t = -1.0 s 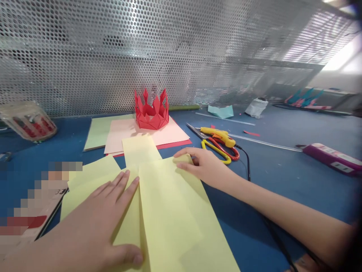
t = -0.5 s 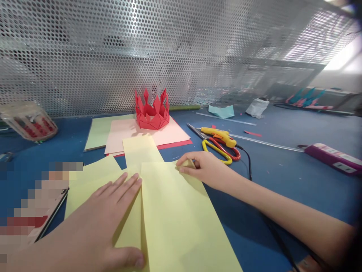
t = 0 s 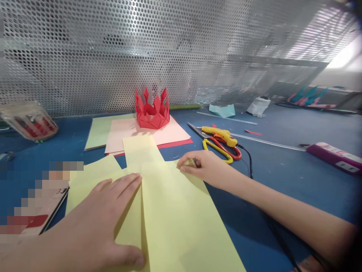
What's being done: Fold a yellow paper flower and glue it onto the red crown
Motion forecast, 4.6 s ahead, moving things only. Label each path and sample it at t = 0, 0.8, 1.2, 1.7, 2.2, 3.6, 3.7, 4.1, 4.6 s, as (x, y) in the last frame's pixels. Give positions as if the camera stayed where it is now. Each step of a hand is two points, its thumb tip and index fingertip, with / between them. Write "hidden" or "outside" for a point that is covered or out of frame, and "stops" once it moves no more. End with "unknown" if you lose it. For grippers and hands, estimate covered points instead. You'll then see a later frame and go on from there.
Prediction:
yellow paper square: (184, 215) (195, 214) (195, 212) (199, 207) (195, 193) (196, 180) (196, 180) (197, 179) (199, 167)
creased yellow paper sheet: (118, 215) (121, 216) (124, 216) (128, 214) (127, 208) (129, 201) stops
left hand: (135, 245)/(139, 177) (146, 261)/(149, 192) (144, 269)/(150, 185) outside/(155, 196) (154, 254)/(161, 201) (148, 239)/(169, 205) (147, 236)/(169, 202) (149, 238)/(172, 219) (148, 241)/(175, 227)
right hand: (181, 169)/(179, 170) (181, 162)/(182, 163) (183, 167)/(183, 164) (183, 164)/(184, 158) (190, 173)/(185, 159) (194, 172)/(187, 159) (194, 171)/(187, 159) (195, 169)/(189, 157) (197, 160)/(194, 150)

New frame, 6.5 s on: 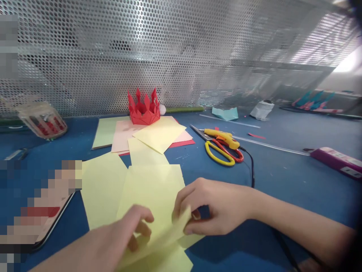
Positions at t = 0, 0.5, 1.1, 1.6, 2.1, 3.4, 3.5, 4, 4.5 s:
creased yellow paper sheet: (153, 215) (159, 215) (154, 203) (154, 206) (167, 212) stops
right hand: (183, 233)/(197, 236) (172, 194)/(187, 201) (172, 180)/(188, 186) (172, 179)/(181, 184) (185, 186)/(189, 188) (190, 193)/(180, 197) (190, 192)/(187, 204) (189, 190)/(190, 205) (195, 193)/(188, 202)

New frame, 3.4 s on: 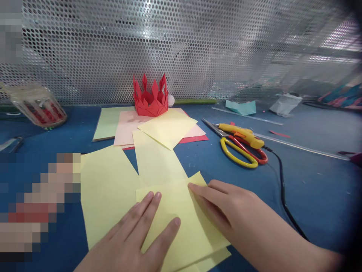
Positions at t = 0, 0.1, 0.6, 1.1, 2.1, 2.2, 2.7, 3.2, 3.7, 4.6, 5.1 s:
left hand: (142, 237)/(178, 222) (140, 237)/(176, 220) (145, 236)/(177, 217) (141, 235)/(176, 217) (141, 263)/(172, 225) (141, 259)/(173, 224) (138, 263)/(171, 224) (140, 260)/(174, 224) (143, 266)/(172, 223) (144, 265)/(172, 221) unknown
right hand: (205, 198)/(192, 202) (205, 196)/(201, 210) (203, 194)/(205, 211) (211, 198)/(201, 208) outside outside outside (225, 245)/(214, 271) (254, 217)/(251, 259) (224, 240)/(177, 198) (186, 219)/(170, 168)

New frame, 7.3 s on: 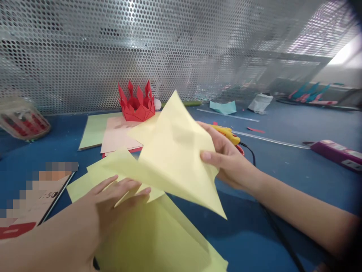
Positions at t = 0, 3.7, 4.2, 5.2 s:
creased yellow paper sheet: (178, 155) (121, 211) (127, 220) (133, 231)
long yellow paper strip: (170, 234) outside (229, 265) (208, 202)
plain yellow paper sheet: (102, 181) (122, 178) stops
left hand: (119, 271)/(144, 191) (85, 197)/(96, 195) (103, 213)/(106, 185) (103, 220)/(112, 189)
right hand: (196, 153)/(187, 125) outside/(142, 210) outside/(157, 191) (167, 186)/(155, 158)

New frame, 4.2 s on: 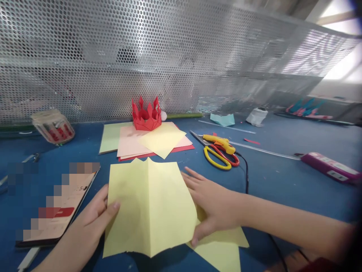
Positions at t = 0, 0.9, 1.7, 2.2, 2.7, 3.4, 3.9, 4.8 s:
creased yellow paper sheet: (144, 208) (150, 215) (166, 230) (165, 229) (163, 228) (162, 223) (148, 215) (147, 205)
small yellow paper square: hidden hidden hidden hidden hidden hidden (192, 197) (189, 188)
long yellow paper strip: (222, 242) (206, 195) (193, 164) stops
left hand: (130, 198)/(126, 181) (131, 202)/(131, 185) (158, 215)/(158, 192) (155, 211)/(164, 189) (154, 213)/(165, 192) (155, 228)/(170, 197) (159, 252)/(163, 190) (159, 223)/(170, 188)
right hand: (195, 259)/(166, 189) (176, 181)/(165, 161) (169, 183)/(168, 180) (173, 188)/(169, 190) (175, 191)/(170, 191) (178, 190)/(173, 191) (180, 181)/(177, 170) (185, 182)/(181, 158)

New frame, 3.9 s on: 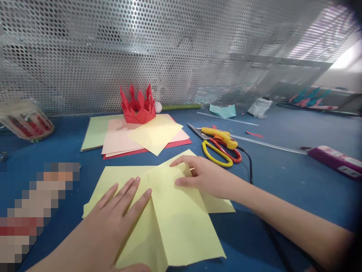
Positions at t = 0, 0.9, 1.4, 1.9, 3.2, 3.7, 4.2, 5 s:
creased yellow paper sheet: (133, 227) (130, 216) (131, 214) (132, 211) (134, 216) (133, 197) (121, 198) (144, 234)
small yellow paper square: (184, 212) (182, 198) (182, 198) (189, 196) (186, 172) stops
left hand: (145, 270)/(151, 195) (145, 236)/(159, 195) (149, 232)/(163, 197) (152, 252)/(172, 227) (138, 250)/(143, 185) (137, 189)/(134, 169) unknown
right hand: (172, 182)/(170, 168) (178, 183)/(175, 155) (183, 189)/(179, 151) (191, 192)/(183, 149) (210, 127)/(211, 123) (157, 187)/(153, 163) (162, 197)/(155, 204) (154, 216)/(153, 171)

